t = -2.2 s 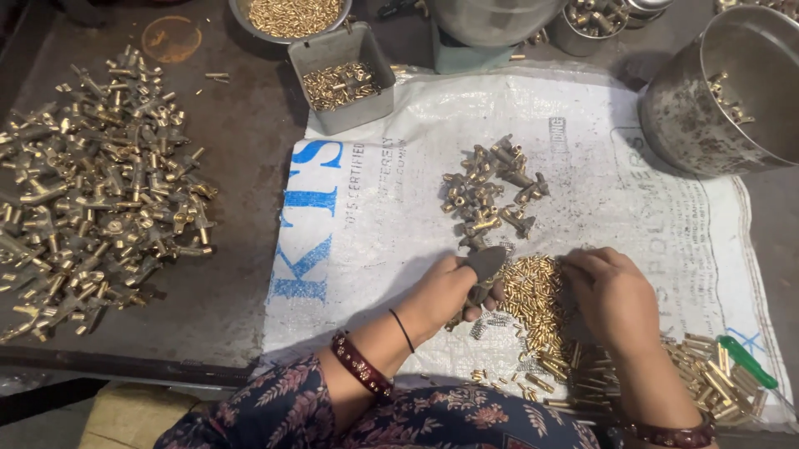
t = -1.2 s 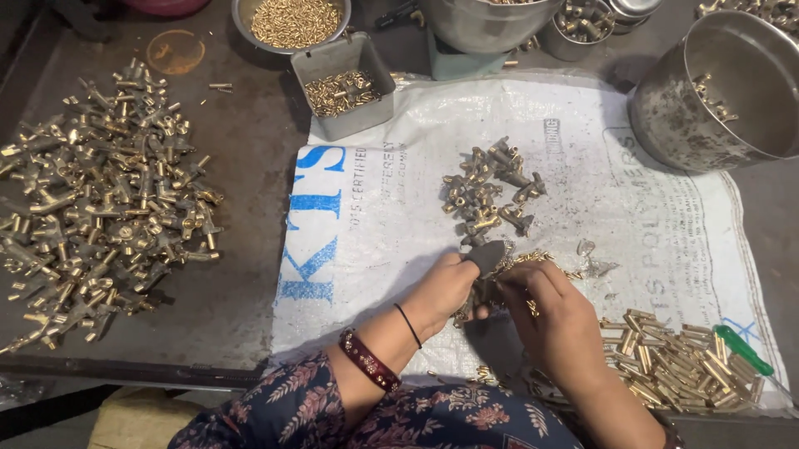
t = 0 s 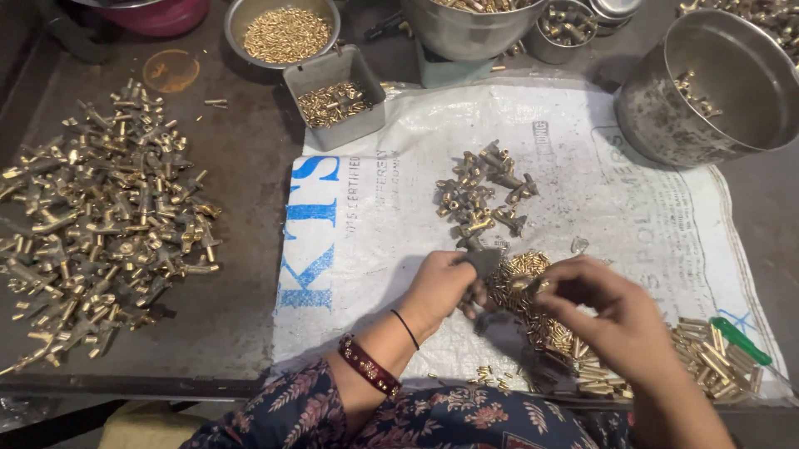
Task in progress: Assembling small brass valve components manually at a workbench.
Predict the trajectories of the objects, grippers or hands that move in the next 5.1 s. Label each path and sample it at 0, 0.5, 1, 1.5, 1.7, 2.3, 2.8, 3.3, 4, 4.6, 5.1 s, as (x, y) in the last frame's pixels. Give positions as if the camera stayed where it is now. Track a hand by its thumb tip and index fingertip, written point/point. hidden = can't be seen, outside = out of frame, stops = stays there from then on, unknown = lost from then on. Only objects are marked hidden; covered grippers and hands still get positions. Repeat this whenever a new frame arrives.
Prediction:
bunch of brass valve bodies: (474, 294) (490, 284) (483, 287) (498, 277) (488, 281) (517, 274) (521, 291) (495, 291) (489, 305) (491, 317) (477, 268)
brass tube sleeve: hidden hidden hidden (521, 274) (515, 286) (555, 265) (532, 280) hidden hidden hidden hidden
left hand: (482, 264)/(489, 277) (500, 305)/(499, 283) (487, 302)/(488, 276) (485, 301)/(495, 274) (499, 302)/(494, 293) (530, 297)/(530, 287) (530, 311)/(531, 312) (514, 262)/(524, 278) (498, 243)/(518, 280) (509, 290)/(522, 307) (488, 285)/(495, 258)
right hand: (543, 307)/(543, 289) (624, 292)/(627, 282) (616, 313)/(629, 303) (539, 279)/(532, 264) (533, 294)/(528, 273) (567, 277)/(558, 254) (544, 288)/(539, 272) (582, 271)/(574, 255) (538, 292)/(535, 275) (527, 288)/(531, 280) (520, 234)/(517, 222)

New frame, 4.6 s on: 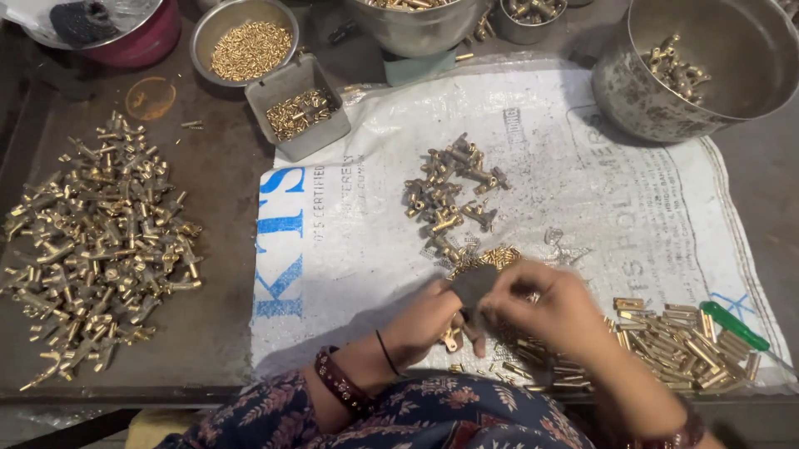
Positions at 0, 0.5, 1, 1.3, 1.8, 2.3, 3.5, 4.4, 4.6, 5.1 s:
bunch of brass valve bodies: (457, 328) (446, 275) (454, 280) (449, 280) (442, 300) (442, 300) (449, 293) (454, 302) (456, 310) (463, 317)
brass tube sleeve: hidden hidden hidden hidden hidden hidden hidden hidden (478, 296) (472, 318)
left hand: (476, 299)/(492, 316) (458, 294)/(466, 264) (474, 298)/(475, 273) (461, 299)/(477, 280) (451, 294)/(477, 282) (459, 286)/(472, 283) (454, 308)/(474, 298) (462, 320)/(473, 293) (453, 329)/(475, 300) (466, 342)/(478, 341)
right hand: (499, 295)/(504, 286) (493, 236)/(492, 223) (499, 265)/(489, 245) (505, 270)/(500, 258) (568, 271)/(565, 256) (574, 269)/(565, 247) (465, 301)/(465, 290) (513, 307)/(510, 285) (490, 304)/(486, 284) (491, 324)/(485, 311)

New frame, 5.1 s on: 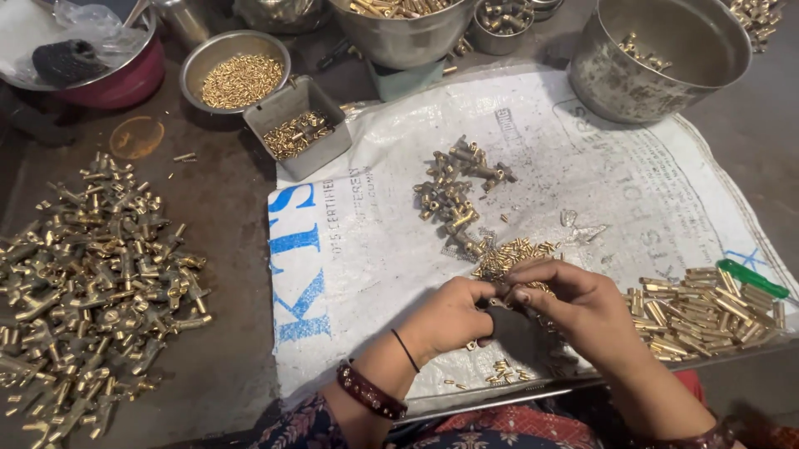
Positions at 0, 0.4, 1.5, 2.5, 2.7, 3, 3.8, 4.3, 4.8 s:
bunch of brass valve bodies: (492, 299) (469, 313) (460, 308) hidden hidden hidden hidden hidden hidden
bunch of brass valve bodies: hidden hidden hidden (504, 175) (509, 193) (477, 246) (510, 245) (542, 291) (526, 285)
left hand: (502, 323)/(512, 320) (485, 278)/(504, 286) (469, 255)/(488, 274) (165, 290)/(127, 263) (374, 232)/(360, 186) (508, 264)/(492, 236) (524, 263)/(521, 243) (564, 311)/(561, 294) (523, 312)/(542, 293)
right hand: (527, 294)/(518, 283) (522, 219)/(515, 208) (491, 294)/(491, 277) (519, 195)/(506, 167) (516, 199)/(514, 177) (522, 219)/(517, 207) (546, 241)/(538, 231) (587, 276)/(583, 267) (633, 274)/(641, 260)

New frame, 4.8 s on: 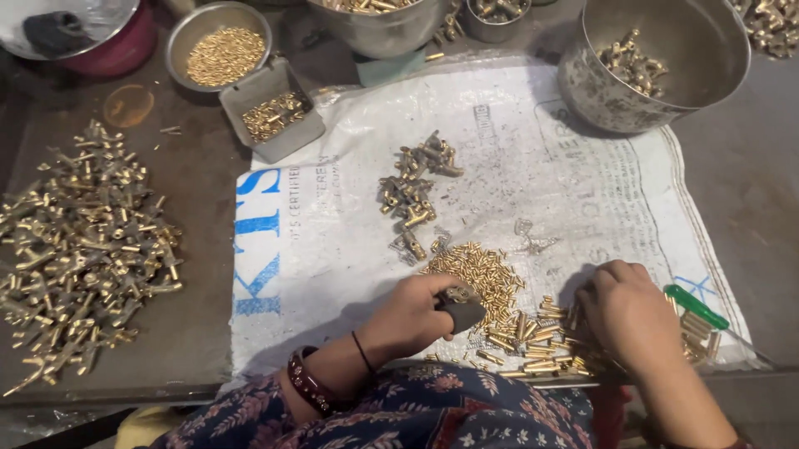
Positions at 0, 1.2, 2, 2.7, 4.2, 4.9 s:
bunch of brass valve bodies: (459, 294) (454, 308) (401, 293) (404, 287) (412, 275) (412, 273)
left hand: (450, 320)/(474, 304) (449, 331)/(462, 326) (411, 267)/(429, 273) (401, 250)/(416, 274) (418, 290)/(433, 277) (428, 279)/(427, 284)
right hand: (582, 296)/(596, 283) (480, 302)/(471, 296) (470, 236)/(467, 228) (407, 279)/(410, 268) (464, 242)/(466, 229) (463, 263)/(467, 249)

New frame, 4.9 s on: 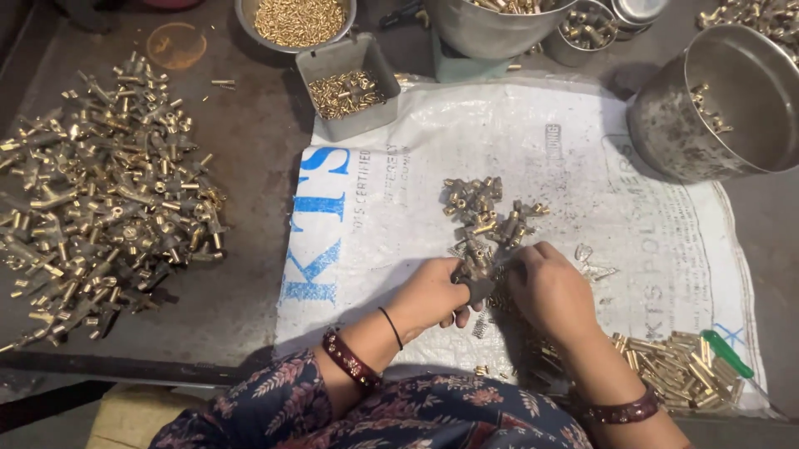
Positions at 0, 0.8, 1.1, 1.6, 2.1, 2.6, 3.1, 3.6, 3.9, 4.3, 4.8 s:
bunch of brass valve bodies: (469, 277) (473, 270) (466, 266) (481, 291) (484, 294) (471, 314) (465, 301) (460, 300) (462, 299) (468, 309) (470, 304)
brass tube sleeve: hidden hidden hidden (521, 282) (491, 286) hidden hidden hidden hidden hidden hidden
left hand: (487, 285)/(482, 289) (473, 299)/(484, 289) (484, 293)/(484, 268) (478, 312)/(497, 298) (480, 319)/(494, 312) (487, 288)/(494, 302) (483, 272)/(494, 281) (472, 251)/(482, 288) (470, 260)/(486, 277) (485, 262)/(498, 285) (486, 279)/(494, 287)
right hand: (514, 273)/(518, 261) (556, 274)/(556, 253) (607, 344)/(606, 327) (543, 284)/(537, 265) (515, 295)/(512, 280) (620, 265)/(620, 254) (543, 267)/(545, 257) (509, 296)/(502, 274) (494, 289)/(494, 272) (496, 293)/(502, 281) (548, 231)/(543, 214)

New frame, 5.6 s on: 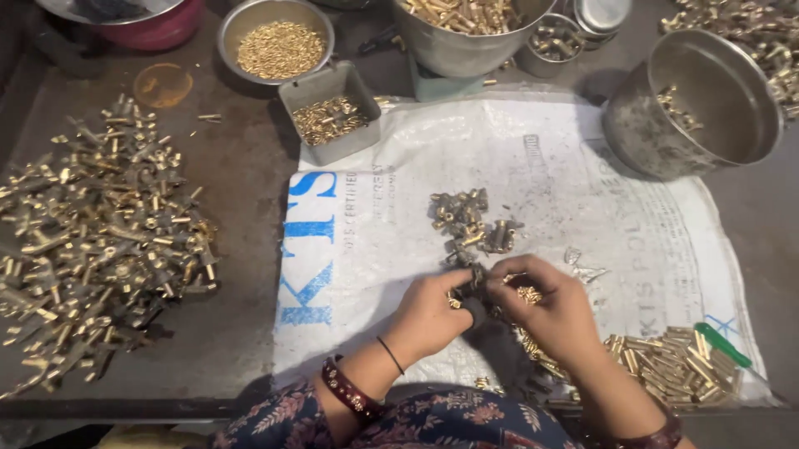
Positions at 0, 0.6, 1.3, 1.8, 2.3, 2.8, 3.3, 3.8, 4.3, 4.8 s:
bunch of brass valve bodies: (467, 287) (470, 272) (470, 313) (477, 314) (450, 316) (451, 305) (445, 307) (450, 316) hidden hidden
left hand: (471, 310)/(475, 275) (473, 294)/(480, 279) (483, 333)/(481, 314) (483, 329)/(488, 312) (466, 277)/(478, 308) (463, 268)/(481, 283) (445, 264)/(465, 280) (455, 282)/(470, 298) (206, 202)/(171, 156) (467, 255)/(470, 256)
right hand: (500, 289)/(499, 274) (644, 325)/(649, 312) (512, 300)/(505, 289) (507, 311)/(503, 295) (504, 278)/(500, 264) (495, 278)/(491, 268) (477, 293)/(481, 278) (475, 300)/(479, 294) (569, 275)/(572, 270) (554, 242)/(559, 219)

